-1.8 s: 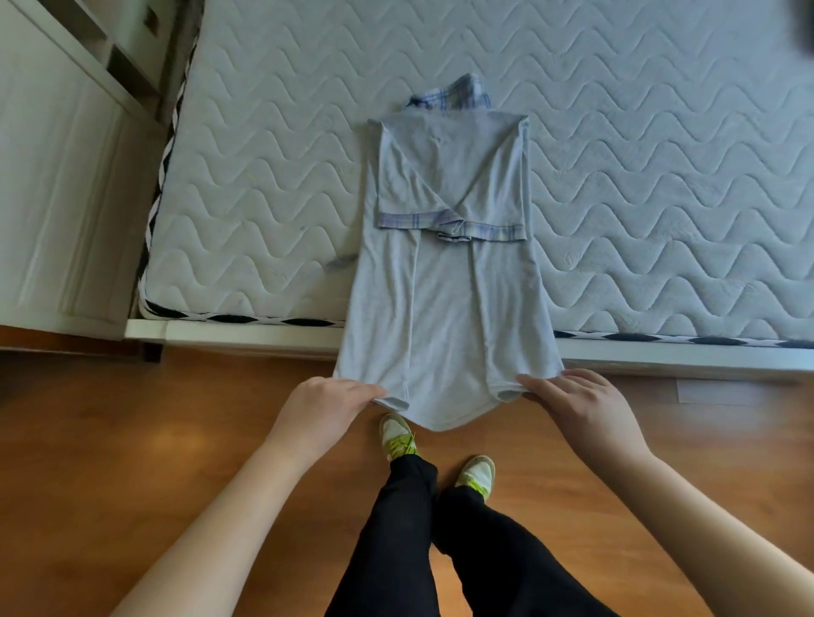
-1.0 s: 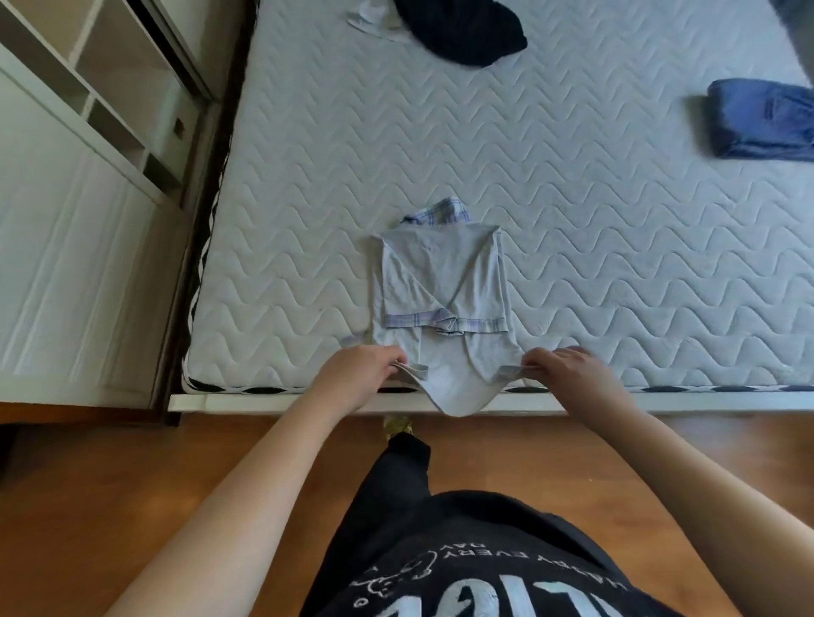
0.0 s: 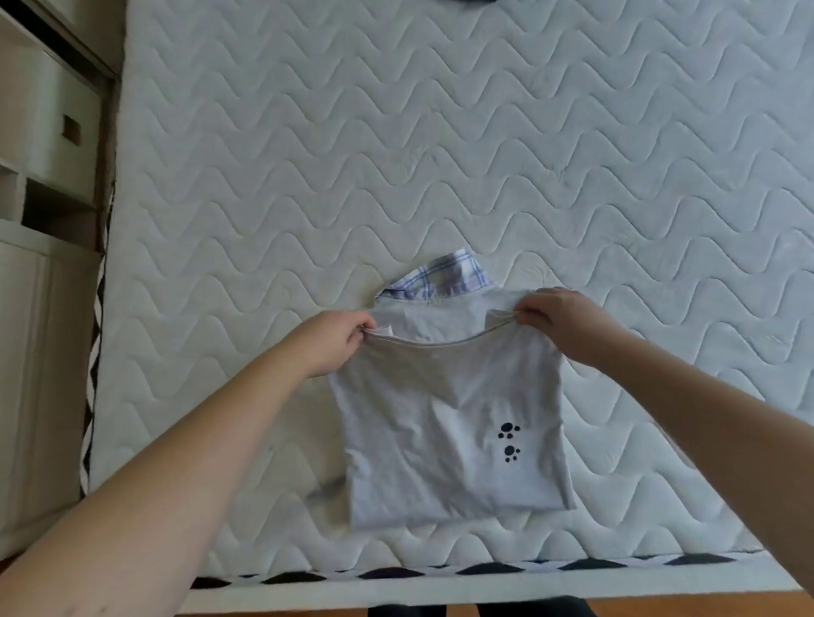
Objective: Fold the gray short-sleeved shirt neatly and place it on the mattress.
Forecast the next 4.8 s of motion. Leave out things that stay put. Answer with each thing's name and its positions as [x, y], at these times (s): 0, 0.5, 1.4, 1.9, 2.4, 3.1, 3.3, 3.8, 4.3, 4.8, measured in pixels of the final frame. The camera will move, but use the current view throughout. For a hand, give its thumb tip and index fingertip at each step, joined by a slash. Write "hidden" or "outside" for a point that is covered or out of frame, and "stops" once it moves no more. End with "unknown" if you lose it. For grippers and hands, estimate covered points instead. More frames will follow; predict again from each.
gray polo shirt with plaid collar: [452, 401] [449, 385] [448, 382] [445, 208] [454, 305] [456, 337] [458, 342] [457, 342] [457, 340] [456, 334]
left hand: [358, 333]/[371, 331] [368, 309]/[376, 306] [371, 323]/[371, 310] [321, 215]/[324, 201] [362, 399]/[376, 377] [385, 426]/[383, 421] [393, 392]/[370, 384] [402, 405]/[375, 349] [438, 390]/[415, 341] [436, 388]/[432, 373]
right hand: [518, 314]/[515, 315] [505, 285]/[500, 285] [505, 300]/[505, 292] [590, 175]/[587, 168] [566, 382]/[549, 360] [558, 457]/[540, 421] [553, 431]/[540, 411] [526, 424]/[516, 410] [512, 388]/[512, 378] [482, 382]/[475, 376]

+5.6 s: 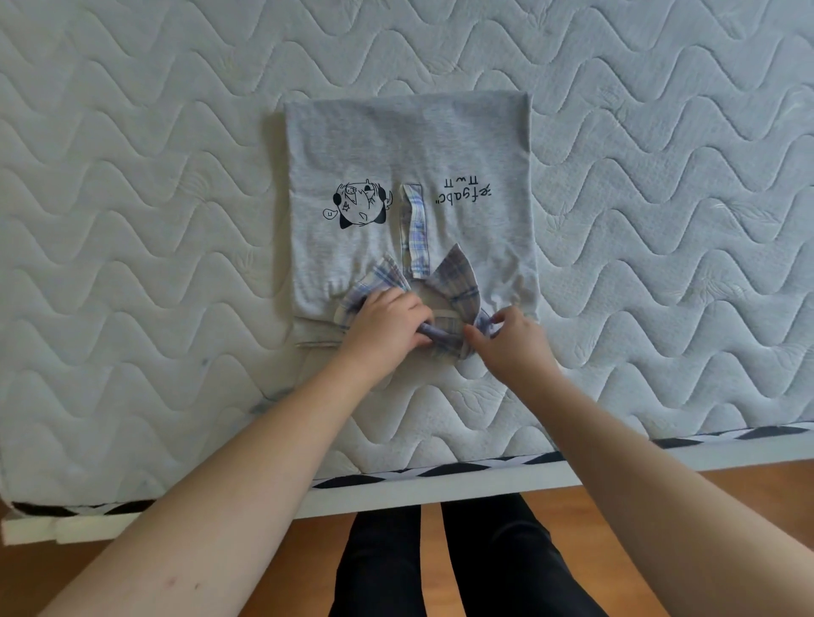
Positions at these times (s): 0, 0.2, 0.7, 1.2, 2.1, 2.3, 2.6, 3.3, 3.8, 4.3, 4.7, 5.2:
left hand: [425, 342]/[424, 326] [430, 327]/[421, 320] [426, 310]/[423, 306] [425, 309]/[421, 307] [379, 281]/[379, 264] [368, 279]/[354, 259] [387, 289]/[377, 279] [416, 211]/[407, 213] [397, 206]/[384, 205] [347, 297]/[319, 303] [368, 334]/[352, 340] [362, 340]/[347, 341]
right hand: [467, 326]/[492, 322] [495, 316]/[488, 320] [500, 276]/[501, 286] [501, 296]/[498, 294] [483, 277]/[491, 258] [456, 270]/[451, 263] [441, 279]/[442, 269] [437, 269]/[441, 269] [435, 266]/[440, 265] [472, 277]/[492, 277] [468, 335]/[469, 364] [480, 348]/[480, 361]

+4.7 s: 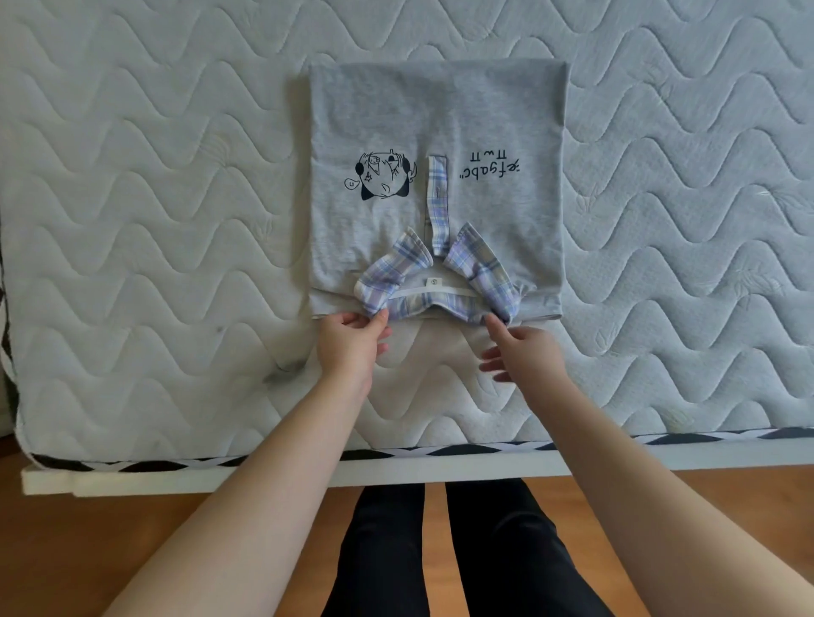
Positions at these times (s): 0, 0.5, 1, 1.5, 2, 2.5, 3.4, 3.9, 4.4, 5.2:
gray polo shirt with plaid collar: [438, 191] [438, 194] [438, 192] [437, 193] [437, 193] [439, 204] [404, 248] [386, 237] stops
left hand: [385, 310]/[368, 315] [377, 315]/[363, 315] [375, 280]/[361, 290] [366, 291]/[349, 287] [322, 265]/[319, 279] [325, 285]/[327, 286] [261, 228]/[254, 228] [221, 217]/[210, 211] [257, 243]/[252, 254] [268, 248]/[250, 240]
right hand: [488, 316]/[487, 346] [498, 330]/[497, 343] [511, 288]/[507, 319] [503, 303]/[511, 328] [544, 271]/[557, 284] [535, 290]/[548, 304] [433, 388]/[438, 399] [368, 374]/[381, 414] [313, 252]/[319, 271] [324, 229]/[339, 229]

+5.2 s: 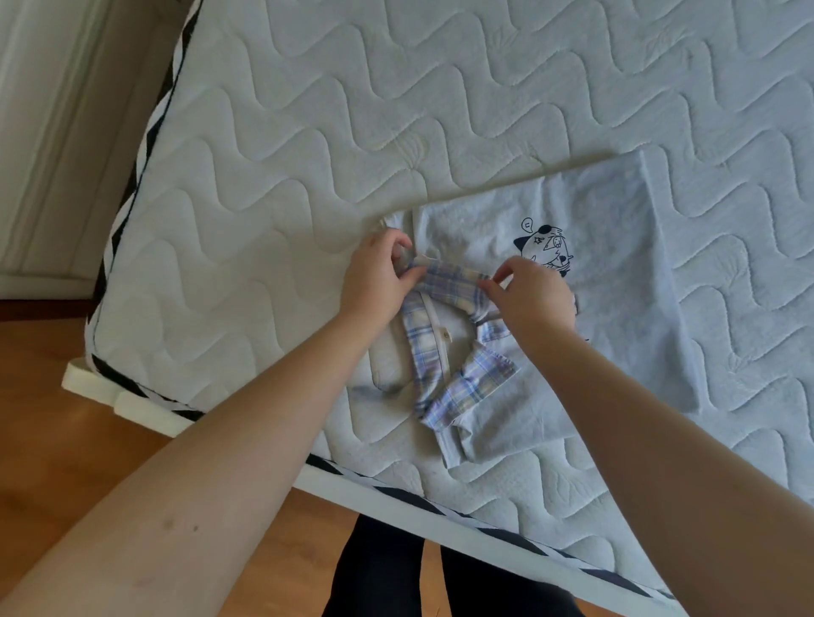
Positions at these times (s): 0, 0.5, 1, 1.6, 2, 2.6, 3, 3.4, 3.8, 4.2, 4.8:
gray polo shirt with plaid collar: [553, 312] [540, 313] [541, 313] [543, 313] [539, 312] [532, 316] [527, 323] [489, 349] hidden hidden hidden
left hand: [423, 269]/[408, 253] [424, 369]/[402, 371] [441, 414]/[428, 417] [420, 401]/[414, 412] [457, 429]/[452, 451] [520, 460]/[513, 461] [499, 442]/[496, 440] [398, 428]/[398, 434] unknown
right hand: [486, 277]/[498, 282] [427, 272]/[435, 258] [470, 355]/[490, 356] [485, 340]/[493, 330] [451, 259]/[447, 237] [433, 245]/[437, 213] [454, 245]/[466, 223] [565, 228]/[583, 226] unknown

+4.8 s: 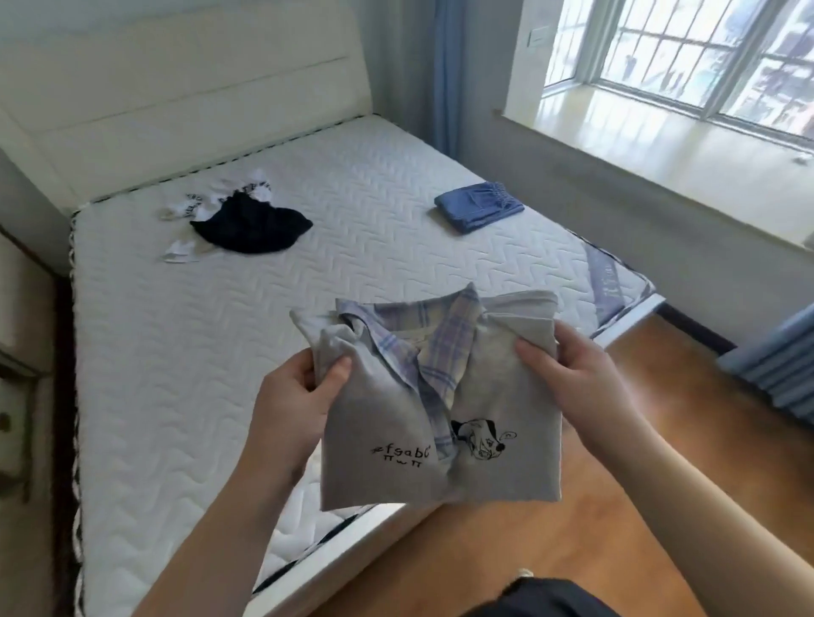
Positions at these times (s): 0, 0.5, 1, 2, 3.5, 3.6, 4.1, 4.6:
gray polo shirt with plaid collar: [439, 401] [785, 450] outside outside [638, 240] [635, 240] [599, 263] [566, 275]
left hand: [349, 357]/[354, 361] [752, 388]/[721, 367] outside [773, 210]/[772, 208] [620, 240]/[615, 237] [617, 238]/[615, 233] [566, 262]/[561, 265] [515, 261]/[512, 260]
right hand: [518, 343]/[511, 328] outside outside outside [673, 213]/[667, 210] [667, 212]/[660, 210] [614, 228]/[609, 225] [567, 234]/[564, 234]

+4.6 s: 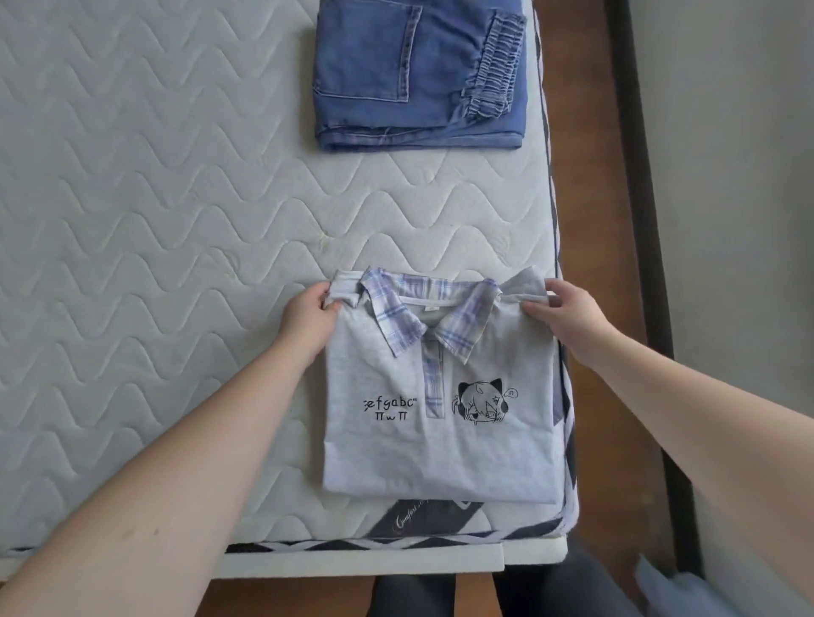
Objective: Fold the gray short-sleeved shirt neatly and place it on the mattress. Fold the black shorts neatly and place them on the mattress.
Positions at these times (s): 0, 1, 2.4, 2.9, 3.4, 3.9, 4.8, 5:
gray polo shirt with plaid collar: [440, 385] [429, 355] [425, 360] stops
left hand: [338, 307]/[345, 295] [319, 248]/[318, 258] [372, 429]/[363, 397] [394, 426]/[380, 388] [359, 504]/[342, 465] outside/[363, 606] unknown
right hand: [519, 305]/[524, 294] [509, 260]/[520, 241] [478, 435]/[488, 397] [451, 429]/[463, 387] [503, 478]/[519, 428] outside/[515, 568] unknown

